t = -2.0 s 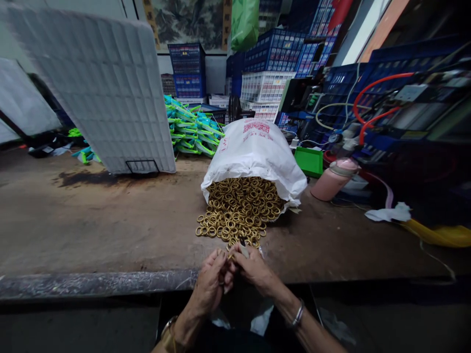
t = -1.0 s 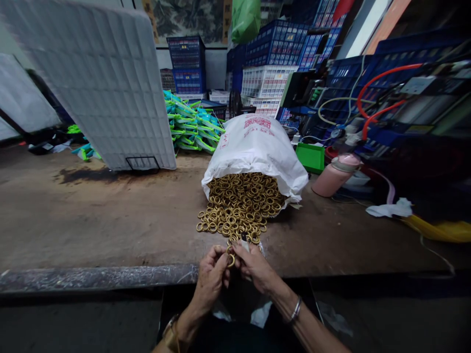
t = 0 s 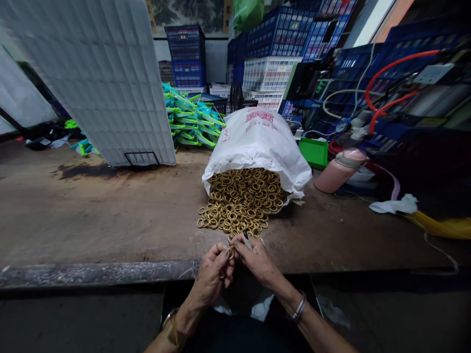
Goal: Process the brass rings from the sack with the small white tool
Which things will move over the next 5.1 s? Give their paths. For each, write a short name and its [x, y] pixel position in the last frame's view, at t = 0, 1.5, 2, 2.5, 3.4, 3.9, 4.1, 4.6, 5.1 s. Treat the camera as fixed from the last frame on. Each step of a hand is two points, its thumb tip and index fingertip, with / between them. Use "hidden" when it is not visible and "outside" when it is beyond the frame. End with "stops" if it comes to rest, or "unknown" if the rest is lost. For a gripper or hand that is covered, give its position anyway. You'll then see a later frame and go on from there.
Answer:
small white tool with dark blade: [247, 243] [238, 235] [241, 238] [244, 242] [238, 254] [236, 254] [240, 247] [240, 230] [241, 227]
handful of brass rings: [222, 275] [208, 270] hidden hidden hidden hidden hidden [213, 272] [215, 263]
brass ring: hidden [232, 240] [231, 242] [230, 243] [230, 254] [229, 255] [233, 257] hidden hidden
left hand: [228, 249]/[227, 254] [211, 248]/[212, 257] [227, 246]/[230, 238] [230, 248]/[233, 252] [234, 249]/[231, 257] [232, 251]/[229, 261] [234, 261]/[231, 272] [219, 250]/[221, 252] [221, 243]/[221, 249]
right hand: [235, 243]/[232, 247] [243, 237]/[239, 237] unknown

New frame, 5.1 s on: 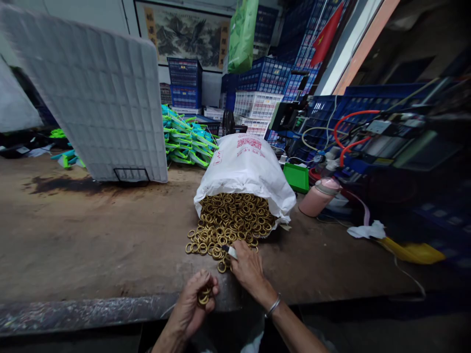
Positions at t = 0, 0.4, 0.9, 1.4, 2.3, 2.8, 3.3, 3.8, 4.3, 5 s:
small white tool with dark blade: [232, 252] [237, 254] [233, 262] [234, 266] [244, 256] [234, 251] [237, 259] [233, 266] [231, 269] [223, 278]
brass ring: [222, 267] [222, 266] [218, 271] [219, 271] [219, 287] hidden hidden hidden hidden hidden
brass ring: hidden hidden hidden hidden hidden [233, 269] [221, 268] [219, 276] [218, 276] [216, 280]
left hand: [211, 272]/[211, 279] [222, 272]/[226, 264] [219, 265]/[218, 273] [219, 269]/[217, 278] [219, 281]/[217, 290] [209, 273]/[213, 280] [216, 266]/[216, 263] [218, 274]/[219, 277] [219, 274]/[217, 283] [219, 275]/[215, 282]
right hand: [236, 255]/[233, 252] [225, 261]/[227, 263] [221, 261]/[225, 270] [226, 265]/[226, 276] [250, 261]/[244, 258] [238, 254]/[235, 250] [227, 264]/[226, 270] [221, 271]/[222, 274] [218, 268]/[225, 278] [231, 283]/[222, 281]

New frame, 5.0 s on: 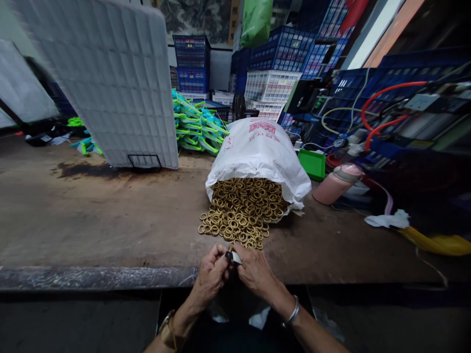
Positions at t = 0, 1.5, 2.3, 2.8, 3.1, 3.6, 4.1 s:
small white tool with dark blade: [235, 257] [245, 232] [240, 237] [238, 243] [233, 248] [230, 247] [229, 245]
left hand: [231, 253]/[227, 259] [228, 243]/[229, 239] [227, 243]/[226, 251] [224, 240]/[223, 247] [225, 241]/[223, 248] [223, 240]/[222, 249] [221, 243]/[220, 252]
right hand: [242, 261]/[234, 259] [236, 236]/[234, 236] [228, 236]/[232, 246] [234, 241]/[234, 250] [236, 251]/[229, 252] stops

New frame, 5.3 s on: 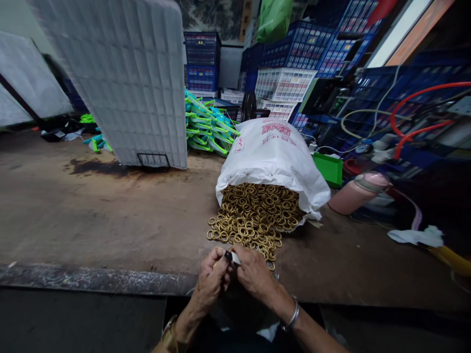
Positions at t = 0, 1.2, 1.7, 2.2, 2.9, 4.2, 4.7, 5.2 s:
small white tool with dark blade: [234, 258] [224, 234] [237, 256] [248, 272] [256, 271] [245, 275] [250, 256] [249, 250]
handful of brass rings: hidden [206, 276] [213, 278] [220, 281] [229, 287] [230, 281] [233, 303] [226, 292]
brass ring: hidden hidden [228, 261] [237, 278] [243, 275] [241, 276] hidden hidden
left hand: [227, 255]/[225, 264] [211, 257]/[212, 258] [227, 256]/[227, 260] [238, 272]/[235, 280] [245, 277]/[243, 285] [244, 273]/[240, 282] [240, 276]/[244, 288] [232, 271]/[236, 269]
right hand: [240, 262]/[231, 260] [233, 240]/[227, 233] [240, 261]/[231, 256] [241, 271]/[238, 273] [243, 268]/[248, 278] [253, 281]/[243, 276] [259, 261]/[251, 255] [252, 252]/[251, 250]

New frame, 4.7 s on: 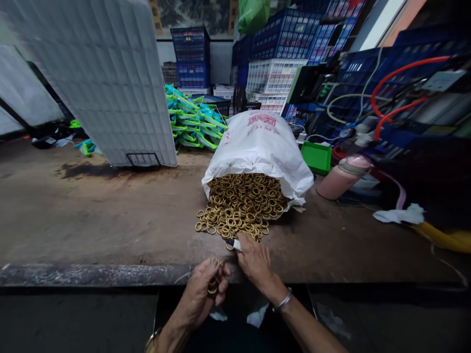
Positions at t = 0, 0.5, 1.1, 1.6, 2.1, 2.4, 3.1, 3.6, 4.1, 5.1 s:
small white tool with dark blade: [235, 244] [235, 238] [242, 246] [234, 253] [236, 249] [236, 252] [242, 248] [231, 261] [244, 251] [230, 244]
handful of brass rings: [213, 285] [209, 277] [208, 276] [207, 263] [211, 273] [214, 279] [214, 278] [213, 276] [229, 325] hidden
brass ring: [230, 246] [228, 245] [229, 246] [223, 254] [222, 258] [222, 270] [222, 272] [220, 273] hidden hidden
left hand: [219, 260]/[225, 271] [214, 257]/[219, 256] [218, 255]/[216, 251] [223, 256]/[221, 266] [222, 257]/[224, 261] [224, 257]/[221, 265] [223, 257]/[222, 266] [220, 256]/[219, 265] [236, 304]/[232, 310] [237, 303]/[238, 305]
right hand: [244, 248]/[237, 243] [237, 241]/[237, 239] [233, 244]/[230, 245] [225, 251]/[224, 254] [226, 247]/[231, 258] [225, 250]/[229, 259] [230, 247]/[231, 259] [236, 267]/[227, 266] [251, 256]/[242, 251] [236, 247]/[232, 244]

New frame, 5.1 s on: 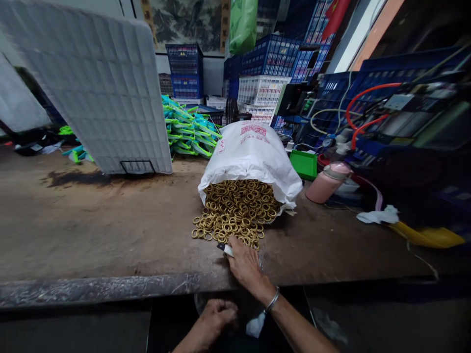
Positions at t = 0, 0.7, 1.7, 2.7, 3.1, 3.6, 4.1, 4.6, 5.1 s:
small white tool with dark blade: [227, 250] [240, 258] [231, 269] [241, 252] [238, 248] [237, 259] [237, 258] [240, 262] [232, 264]
brass ring: hidden [228, 268] [223, 269] [224, 268] [213, 276] hidden hidden hidden hidden
brass ring: hidden hidden hidden hidden [234, 252] [223, 262] [225, 267] stops
left hand: [236, 311]/[237, 313] [228, 272]/[231, 275] [224, 262]/[222, 270] [225, 268]/[226, 278] [214, 261]/[216, 268] [223, 260]/[224, 270] [223, 264]/[224, 280] [222, 264]/[222, 276] [226, 270]/[223, 282]
right hand: [233, 253]/[230, 250] [228, 258]/[230, 268] [237, 274]/[228, 272] [248, 258]/[240, 250] [243, 251]/[238, 247] [226, 257]/[227, 263] [227, 258]/[229, 266] [232, 260]/[232, 268] [242, 273]/[232, 268]

